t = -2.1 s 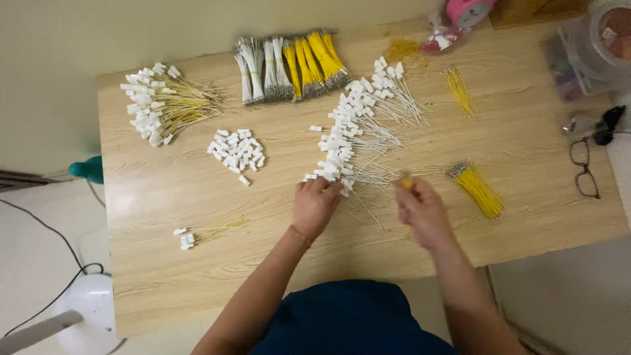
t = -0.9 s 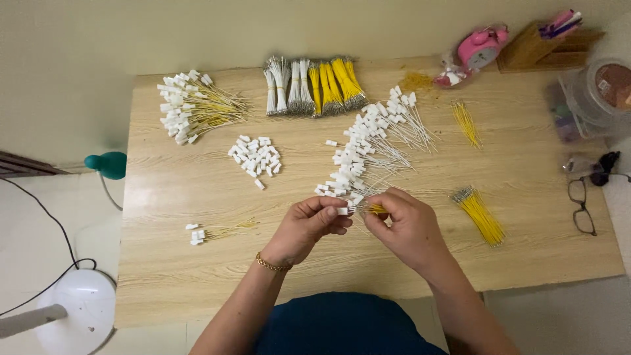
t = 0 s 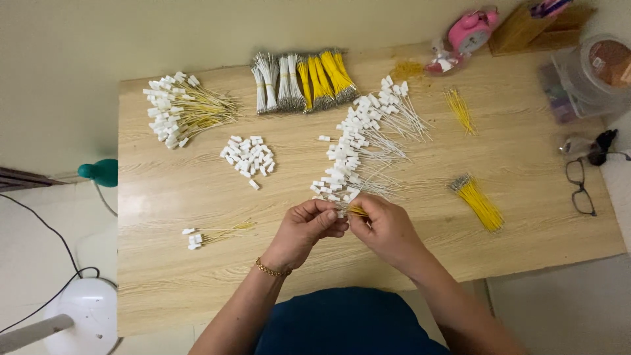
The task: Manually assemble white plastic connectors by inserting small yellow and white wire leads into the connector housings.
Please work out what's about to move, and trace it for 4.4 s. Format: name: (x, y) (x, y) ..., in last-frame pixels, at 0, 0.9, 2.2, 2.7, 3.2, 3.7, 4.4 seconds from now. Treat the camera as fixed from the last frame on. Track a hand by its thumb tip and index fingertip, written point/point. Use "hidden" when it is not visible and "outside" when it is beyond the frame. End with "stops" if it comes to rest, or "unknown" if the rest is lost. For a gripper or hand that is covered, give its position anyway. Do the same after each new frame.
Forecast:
small bunch of yellow wires: (358, 210) (405, 203) (365, 202) (362, 197) (353, 205) (378, 205) (387, 189)
white connector with wire lead: (340, 213) hidden (315, 244) stops
white connector with wire lead: hidden (343, 187) (326, 205) (329, 203) (331, 209) (318, 230) (312, 238)
left hand: (332, 212)/(336, 209) (361, 206)/(354, 196) (321, 206)/(327, 195) (323, 202)/(328, 194) (328, 208)/(331, 201) (318, 235)/(318, 228) (332, 184)/(328, 177)
right hand: (349, 219)/(350, 214) (395, 206)/(394, 207) (350, 210)/(351, 204) (353, 209)/(351, 204) (343, 212)/(346, 209) (379, 212)/(373, 207) (372, 195)/(370, 191)

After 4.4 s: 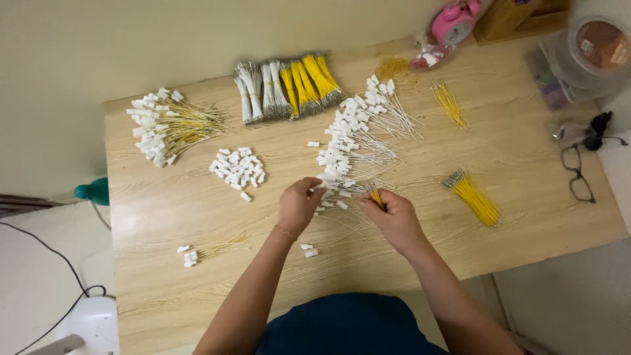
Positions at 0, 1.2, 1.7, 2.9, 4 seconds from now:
small bunch of yellow wires: (378, 198) (339, 219) (337, 216) (372, 199) (372, 197)
white connector with wire lead: (320, 186) (318, 222) (321, 222) hidden hidden
left hand: (324, 193)/(320, 185) (311, 217)/(319, 211) (319, 227)/(322, 223) (331, 197)/(333, 195) (337, 184)/(337, 173)
right hand: (362, 205)/(360, 201) (330, 229)/(330, 223) (337, 222)/(338, 225) (371, 201)/(361, 200) (362, 205)/(360, 208)

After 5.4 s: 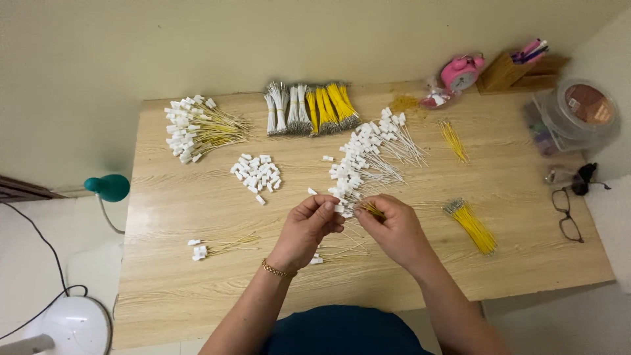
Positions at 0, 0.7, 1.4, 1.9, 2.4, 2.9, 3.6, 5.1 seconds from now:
small bunch of yellow wires: (373, 209) (368, 210) (355, 216) (405, 207) (382, 217) (372, 210) (365, 219) (381, 221)
white connector with wire lead: (339, 208) (342, 212) (341, 220) (319, 242) hidden hidden hidden hidden
white connector with wire lead: (312, 191) (312, 191) (312, 191) (312, 191) (312, 191) (326, 200) (346, 218) hidden
left hand: (330, 204)/(336, 201) (333, 208)/(339, 204) (334, 219)/(336, 216) (321, 242)/(322, 237) (310, 199)/(311, 194) (327, 205)/(327, 194) (336, 218)/(340, 212) (341, 203)/(335, 191)
right hand: (357, 216)/(356, 212) (362, 219)/(357, 219) (348, 222)/(351, 221) (401, 212)/(396, 206) (367, 223)/(368, 221) (357, 217)/(358, 211) (356, 226)/(353, 219) (378, 225)/(377, 224)

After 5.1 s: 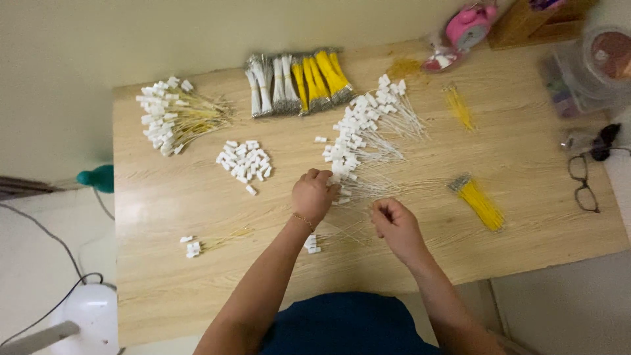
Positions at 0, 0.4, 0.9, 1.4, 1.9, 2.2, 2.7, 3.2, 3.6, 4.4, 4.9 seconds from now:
small bunch of yellow wires: (378, 209) (385, 203) (355, 206) (358, 205) (361, 211) (354, 217) (346, 217) (342, 218) (340, 225) (371, 214) (367, 214)
white connector with wire lead: (333, 180) (328, 179) (329, 204) (325, 205) (322, 206) (326, 209) (325, 213) (327, 217) (324, 225) hidden hidden
left hand: (336, 187)/(330, 176) (333, 182)/(330, 176) (324, 204)/(328, 203) (321, 204)/(326, 206) (313, 201)/(321, 195) (312, 202)/(320, 199) (315, 205)/(320, 205) (320, 211)/(321, 212) (326, 225)/(324, 223) (314, 216)/(314, 210) (316, 217)/(315, 209)
right hand: (375, 214)/(373, 212) (371, 209)/(371, 204) (339, 215)/(337, 208) (339, 209)/(337, 204) (341, 219)/(341, 212) (341, 222)/(339, 216) (339, 222)/(333, 216) (339, 223)/(339, 220) (342, 228)/(340, 231) (361, 217)/(362, 214) (354, 219)/(352, 214)

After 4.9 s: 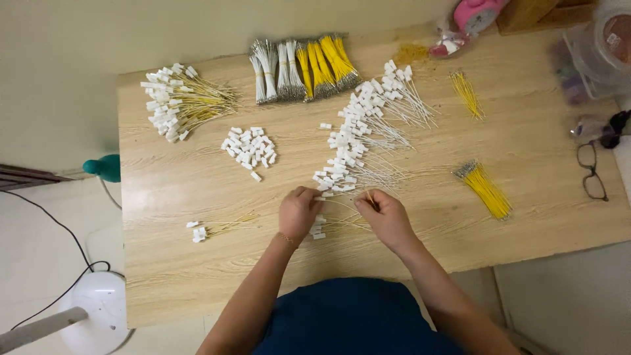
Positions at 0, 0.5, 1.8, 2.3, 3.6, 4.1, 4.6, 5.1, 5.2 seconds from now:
small bunch of yellow wires: (372, 200) (354, 202) (349, 206) (345, 205) (352, 206) (353, 215) (357, 209) (356, 212) (353, 213)
white connector with wire lead: (320, 198) (322, 204) (325, 211) (324, 208) hidden hidden hidden hidden hidden
left hand: (320, 205)/(319, 197) (318, 204)/(324, 192) (311, 197)/(327, 202) (318, 199)/(325, 205) (328, 211)/(328, 205) (330, 216)/(331, 212) (324, 213)/(321, 200) stops
right hand: (358, 206)/(357, 201) (346, 205)/(340, 202) (340, 218)/(341, 210) (344, 210)/(341, 209) (344, 213)/(342, 205) (343, 223)/(339, 216) (347, 215)/(344, 210) (346, 218)/(342, 212) (341, 217)/(337, 212)

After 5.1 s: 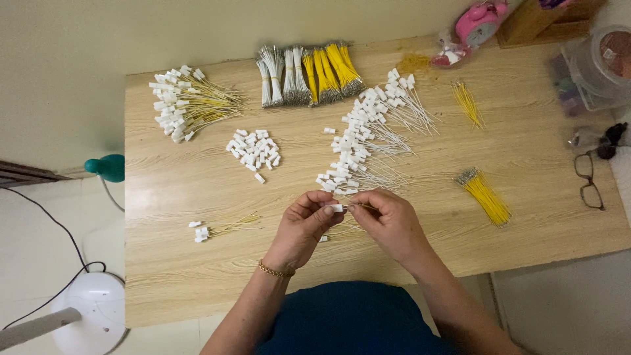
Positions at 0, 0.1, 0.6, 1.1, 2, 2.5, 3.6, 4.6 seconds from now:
small bunch of yellow wires: (365, 206) (361, 207) (357, 209) (367, 204) (377, 194) (361, 203) (358, 206) hidden
white connector with wire lead: hidden hidden hidden hidden (343, 190) (336, 202) (334, 205) (331, 212)
left hand: (331, 210)/(330, 198) (333, 211)/(331, 199) (334, 211)/(332, 202) (329, 211)/(330, 203) (342, 194)/(344, 188) (332, 206)/(334, 198) (331, 209)/(333, 200) (331, 215)/(331, 207)
right hand: (355, 212)/(351, 206) (351, 211)/(346, 206) (348, 213)/(349, 210) (365, 208)/(360, 203) (375, 199)/(374, 196) (355, 206)/(356, 205) (352, 210)/(352, 208) (345, 215)/(341, 207)

